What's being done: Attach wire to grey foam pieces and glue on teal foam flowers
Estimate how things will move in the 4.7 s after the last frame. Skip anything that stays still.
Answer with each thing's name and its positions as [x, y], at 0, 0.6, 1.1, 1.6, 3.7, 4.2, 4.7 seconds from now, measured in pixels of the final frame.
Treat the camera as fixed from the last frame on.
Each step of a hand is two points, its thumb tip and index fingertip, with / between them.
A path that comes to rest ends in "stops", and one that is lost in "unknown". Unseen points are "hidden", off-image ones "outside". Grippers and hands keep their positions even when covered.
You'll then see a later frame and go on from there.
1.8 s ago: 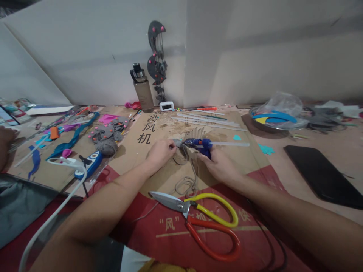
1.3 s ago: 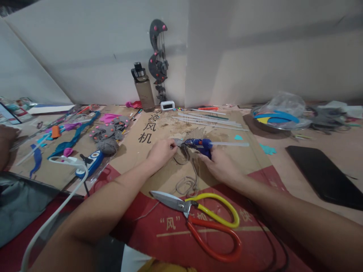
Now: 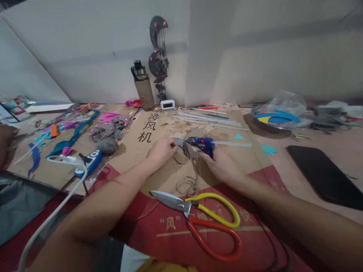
blue hot glue gun: [204, 144] [204, 143] [206, 143] [216, 137] [204, 137] stops
left hand: [176, 146]/[176, 149] [176, 147]/[176, 149] [176, 146]/[177, 149] [158, 122]/[158, 128] [172, 142]/[172, 144] stops
right hand: [201, 151]/[202, 149] [201, 151]/[202, 149] [201, 150]/[200, 145] [208, 143]/[205, 147] [198, 144]/[198, 139] [197, 146]/[196, 144] [198, 146]/[198, 144]

